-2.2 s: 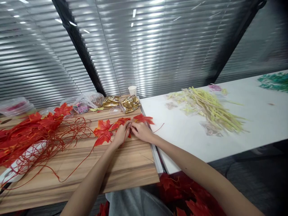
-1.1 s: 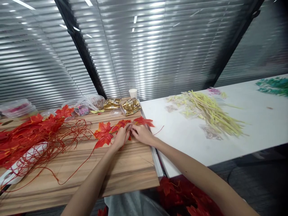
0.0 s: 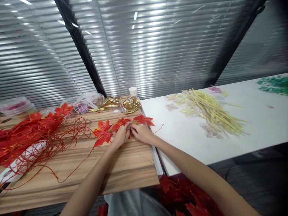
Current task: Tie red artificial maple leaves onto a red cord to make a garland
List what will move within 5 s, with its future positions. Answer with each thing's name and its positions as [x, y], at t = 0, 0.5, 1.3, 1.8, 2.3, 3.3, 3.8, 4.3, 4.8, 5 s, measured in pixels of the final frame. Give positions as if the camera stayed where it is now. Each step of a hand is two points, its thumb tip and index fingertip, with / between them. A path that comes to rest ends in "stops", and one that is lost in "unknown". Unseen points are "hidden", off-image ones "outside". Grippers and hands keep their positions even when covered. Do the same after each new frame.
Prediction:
left hand: [129, 129]/[135, 124] [130, 127]/[134, 125] [131, 122]/[133, 121] [130, 123]/[133, 119] [131, 123]/[134, 121] [131, 123]/[135, 121] [133, 124]/[137, 124] stops
right hand: [133, 129]/[132, 130] [133, 128]/[132, 130] [131, 129]/[128, 129] [132, 125]/[129, 126] [133, 123]/[131, 125] [137, 117]/[138, 120] [143, 115]/[142, 117] [143, 117]/[143, 118] [141, 120]/[140, 121] [141, 120]/[139, 121]

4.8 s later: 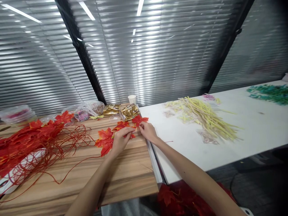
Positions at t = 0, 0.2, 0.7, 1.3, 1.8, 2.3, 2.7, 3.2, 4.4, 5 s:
red cord: [94, 157] [93, 158] [96, 164] [95, 161] [95, 160] [94, 159] [95, 158] [95, 159] stops
left hand: [132, 131]/[136, 130] [132, 132]/[136, 131] [138, 141]/[143, 140] [135, 134]/[138, 135] [134, 134]/[138, 135] [134, 133]/[138, 133] [134, 133]/[138, 134] [137, 137]/[141, 138] stops
right hand: [140, 126]/[139, 127] [140, 127]/[138, 128] [138, 130]/[137, 131] [138, 129]/[138, 131] [139, 125]/[138, 127] [142, 122]/[140, 122] [143, 122]/[141, 122] [141, 126]/[140, 128] [141, 123]/[140, 126] [143, 121]/[141, 123]

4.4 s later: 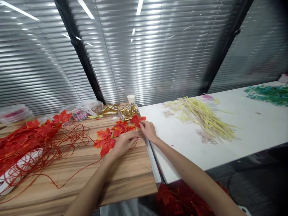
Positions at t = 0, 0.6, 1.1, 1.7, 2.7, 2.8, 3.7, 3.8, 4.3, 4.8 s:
left hand: [137, 138]/[141, 138] [137, 138]/[141, 138] [136, 139]/[140, 140] [136, 142]/[141, 142] [136, 142]/[140, 144] [136, 142]/[141, 144] [138, 143]/[141, 143] [138, 143]/[141, 143] [137, 139]/[142, 137] [132, 132]/[134, 130]
right hand: [141, 123]/[139, 126] [143, 121]/[140, 123] [140, 123]/[138, 125] [138, 127]/[138, 130] [137, 128]/[137, 132] [137, 128]/[138, 132] [136, 130]/[136, 133] [136, 130]/[136, 133] [136, 129]/[137, 132] [134, 130]/[133, 132]

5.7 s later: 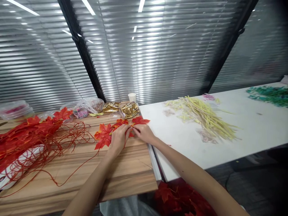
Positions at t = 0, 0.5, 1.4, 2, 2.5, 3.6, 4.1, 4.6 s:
left hand: [131, 130]/[132, 128] [131, 130]/[132, 129] [132, 132]/[133, 131] [133, 133]/[133, 135] stops

